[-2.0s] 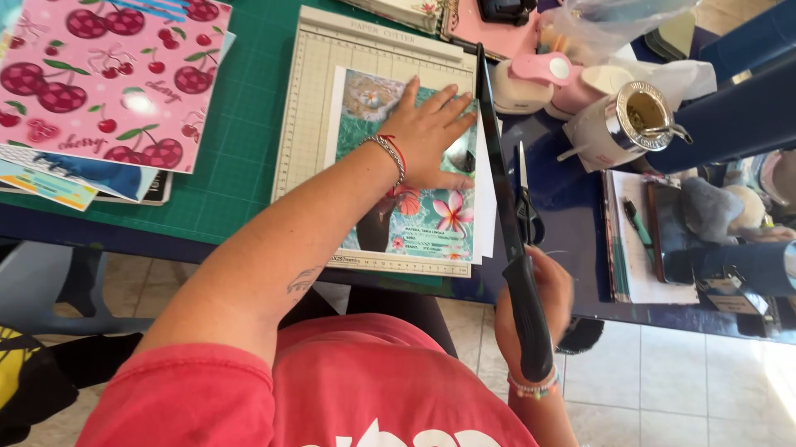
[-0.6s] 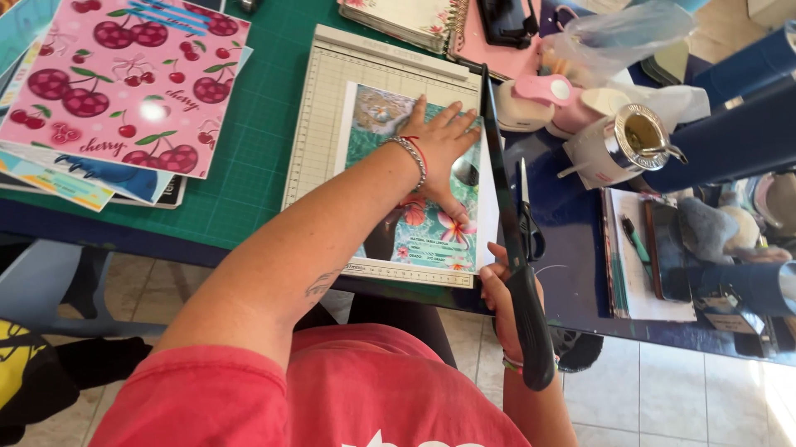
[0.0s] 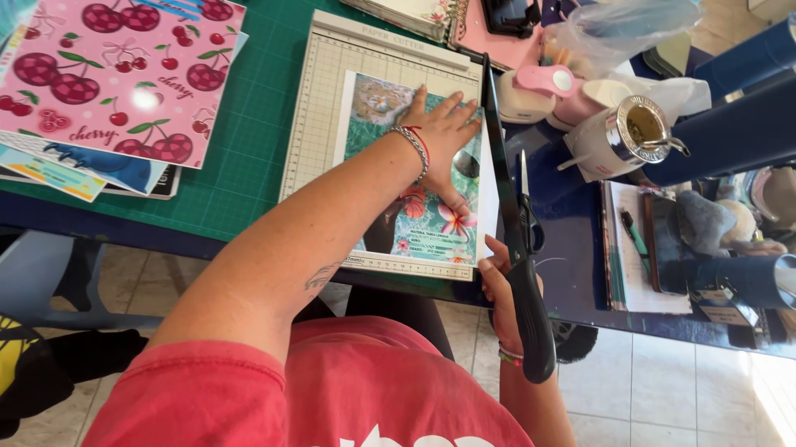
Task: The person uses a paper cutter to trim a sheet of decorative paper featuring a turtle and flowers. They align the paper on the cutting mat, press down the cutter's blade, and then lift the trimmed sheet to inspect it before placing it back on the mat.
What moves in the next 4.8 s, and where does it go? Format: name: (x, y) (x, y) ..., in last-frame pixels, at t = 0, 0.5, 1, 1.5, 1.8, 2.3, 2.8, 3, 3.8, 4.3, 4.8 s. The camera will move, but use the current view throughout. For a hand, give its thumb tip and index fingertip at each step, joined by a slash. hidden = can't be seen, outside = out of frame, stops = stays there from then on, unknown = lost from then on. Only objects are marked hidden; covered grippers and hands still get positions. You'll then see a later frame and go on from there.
turtle and flower printed sheet: (410, 168) (412, 168) (403, 165) (394, 165) (392, 165) (389, 162) (388, 162) (388, 166) (393, 159) (397, 158) (366, 171)
paper cutter's black blade arm: (510, 227) (510, 227) (510, 227) (510, 227) (510, 227) (510, 227) (510, 227) (510, 227) (489, 219) (541, 239) (560, 233)
left hand: (473, 221)/(480, 122) (467, 222)/(482, 118) (454, 215)/(471, 125) (474, 194)/(462, 125) (478, 235)/(479, 139) (473, 239)/(478, 139) (473, 239)/(478, 138) (465, 241)/(479, 135) (470, 240)/(483, 132) (471, 240)/(487, 133) (440, 246)/(466, 144)
right hand: (485, 260)/(492, 239) (483, 262)/(486, 236) (480, 262)/(489, 240) (480, 263)/(487, 242) (480, 263)/(489, 241) (480, 261)/(488, 240) (479, 260)/(488, 239) (569, 294)/(572, 272) (475, 346)/(493, 315) (548, 347)/(564, 324) (563, 338)/(618, 317)

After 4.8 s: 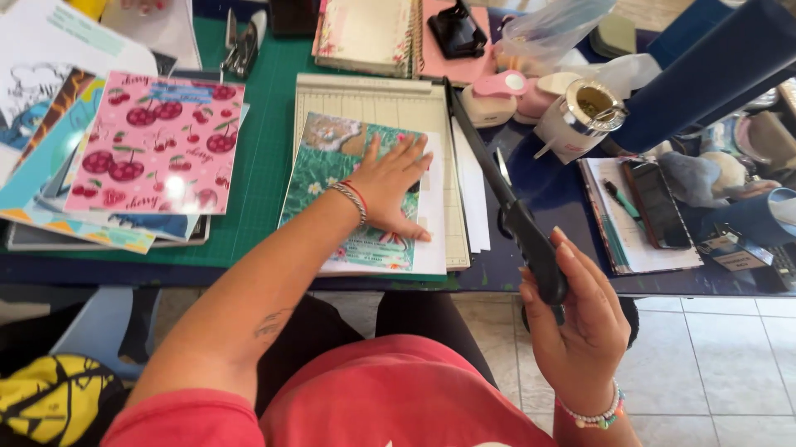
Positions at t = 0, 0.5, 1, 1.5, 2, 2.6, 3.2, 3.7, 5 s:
turtle and flower printed sheet: (353, 192) (354, 189) (364, 191) (369, 194) (378, 198) (351, 215) (348, 155) (356, 148) (336, 156)
left hand: (427, 242)/(433, 153) (312, 231)/(276, 188) (359, 264)/(337, 216) (353, 259)/(337, 204) (366, 273)/(357, 220) (317, 286)/(352, 276) (240, 196)/(251, 181) (267, 188)/(266, 174) (253, 177)/(266, 171)
right hand: (528, 285)/(561, 253) (513, 294)/(573, 251) (434, 288)/(434, 254) (437, 282)/(436, 258) (433, 283)/(435, 254) (405, 303)/(396, 287) (405, 170)/(414, 152) (399, 174)/(410, 159) (383, 183)/(392, 176)

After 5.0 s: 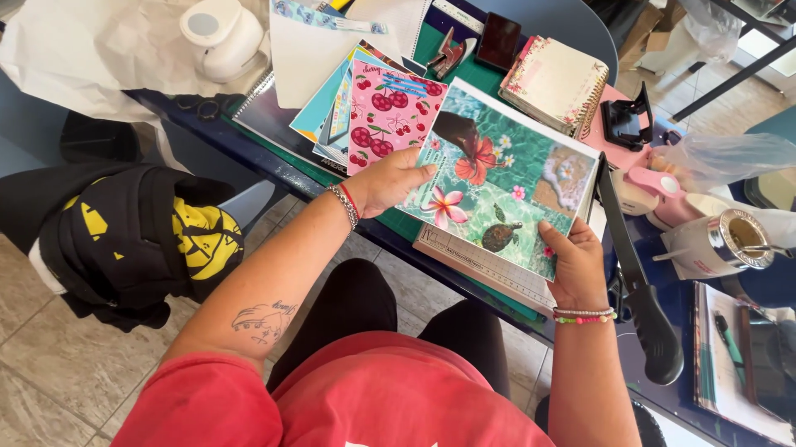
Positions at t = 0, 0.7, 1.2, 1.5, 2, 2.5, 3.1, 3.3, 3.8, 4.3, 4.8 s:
turtle and flower printed sheet: (500, 178) (499, 201) (496, 208) (503, 199) (509, 197) (505, 192) (484, 185) (484, 183) (489, 193) (495, 200) (520, 228)
paper cutter's black blade arm: (626, 258) (626, 258) (626, 258) (626, 258) (626, 258) (626, 258) (626, 258) (626, 258) (626, 258) (626, 258) (644, 282)
left hand: (419, 162)/(428, 163) (415, 182)/(404, 202) (417, 190)/(396, 204) (394, 194)/(406, 174) (444, 224)/(457, 223) (441, 218)/(449, 215) (410, 224)/(413, 202) (412, 221)/(415, 202) (431, 214)/(438, 216) (434, 208)/(451, 194) (491, 186)/(500, 191)
right hand: (537, 217)/(547, 215) (528, 249)/(539, 247) (523, 265)/(538, 244) (532, 262)/(542, 247) (519, 270)/(538, 261) (529, 276)/(537, 257) (575, 274)/(570, 262) (576, 274)/(575, 266) (565, 276)/(558, 282) (557, 281)/(563, 287) (604, 348)/(657, 354)

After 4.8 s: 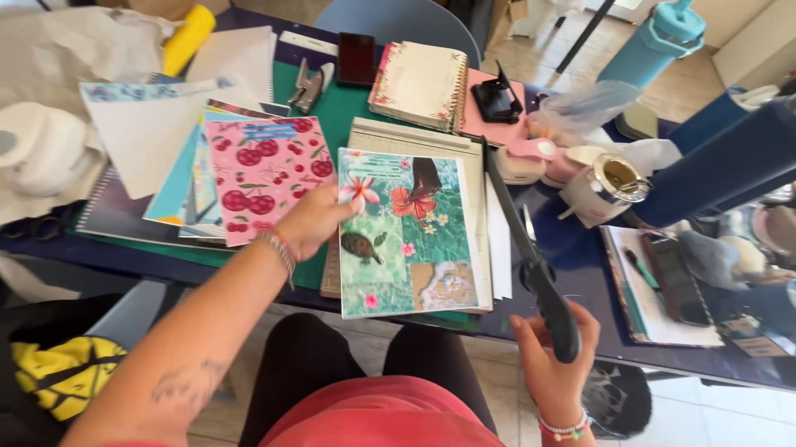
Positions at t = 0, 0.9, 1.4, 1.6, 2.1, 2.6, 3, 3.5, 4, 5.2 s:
turtle and flower printed sheet: (408, 232) (429, 217) (432, 213) stops
paper cutter's black blade arm: (524, 248) (526, 246) (520, 246) (519, 247) (515, 244) (518, 249) (518, 248) (521, 242) (520, 247) (504, 260)
left hand: (366, 203)/(378, 203) (402, 190)/(412, 184) stops
right hand: (517, 319)/(563, 307) (537, 303)/(562, 287) (530, 309)/(556, 292) (531, 309)/(556, 292) (530, 309)/(553, 291) (523, 307)/(526, 288) (551, 315)/(555, 292) (584, 392)/(579, 316) (542, 345)/(553, 317) (512, 360)/(519, 343)

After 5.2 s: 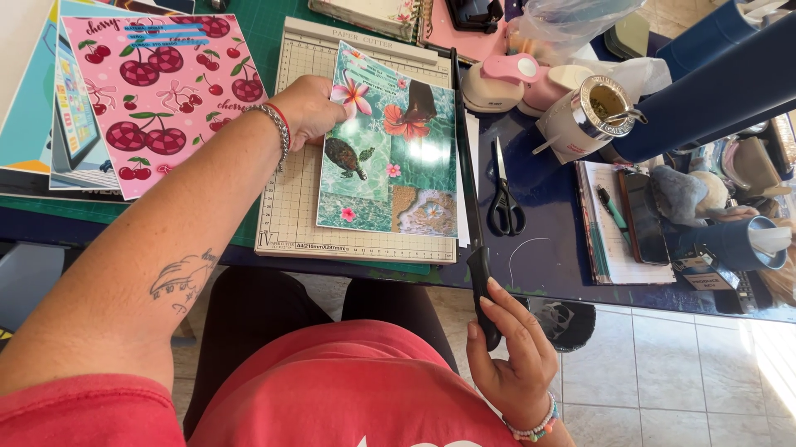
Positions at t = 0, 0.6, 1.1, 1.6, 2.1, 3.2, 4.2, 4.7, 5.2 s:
turtle and flower printed sheet: (391, 143) (392, 145) (375, 140) (301, 134) stops
paper cutter's black blade arm: (473, 211) (475, 211) (474, 211) (468, 212) (469, 213) (472, 206) (478, 208) (487, 206) (487, 197)
left hand: (356, 115)/(365, 108) (359, 127)/(336, 105) (344, 118)/(327, 99) (330, 118)/(293, 83) (452, 228)/(454, 156) (451, 232)/(452, 161) (443, 239)/(448, 165) (441, 244)/(444, 172) (450, 235)/(450, 167)
right hand: (475, 320)/(484, 303) (478, 322)/(485, 304) (478, 321)/(487, 303) (476, 320)/(484, 302) (476, 322)/(484, 305) (462, 305)/(494, 255) (488, 308)/(495, 276) (505, 299)/(511, 269) (513, 293)/(513, 269)

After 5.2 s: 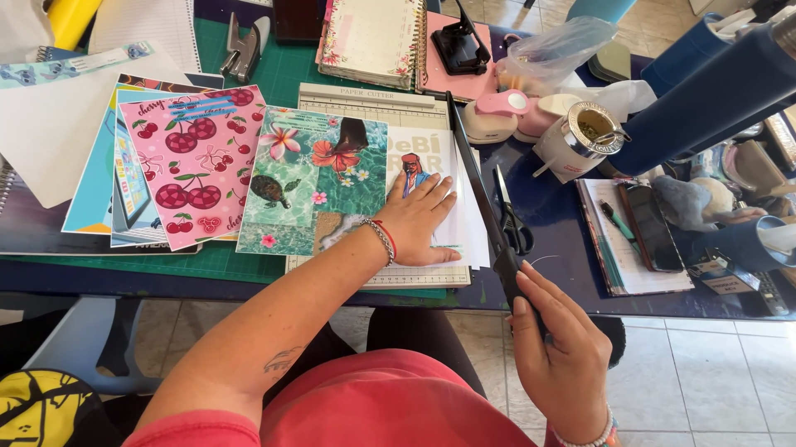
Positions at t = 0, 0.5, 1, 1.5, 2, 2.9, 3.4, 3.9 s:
paper cutter's black blade arm: (488, 219) (486, 219) (485, 220) (484, 219) (485, 220) (479, 223) (473, 225) (467, 225)
left hand: (462, 257)/(455, 195) (463, 255)/(455, 193) (461, 255)/(455, 193) (461, 256)/(456, 193) (459, 258)/(456, 194) (459, 269)/(452, 172) stops
right hand: (521, 303)/(519, 282) (521, 304)/(516, 282) (520, 304)/(516, 282) (519, 304)/(515, 283) (520, 304)/(514, 283) (494, 313)/(504, 279) (487, 324)/(496, 292) (474, 334)/(482, 303)

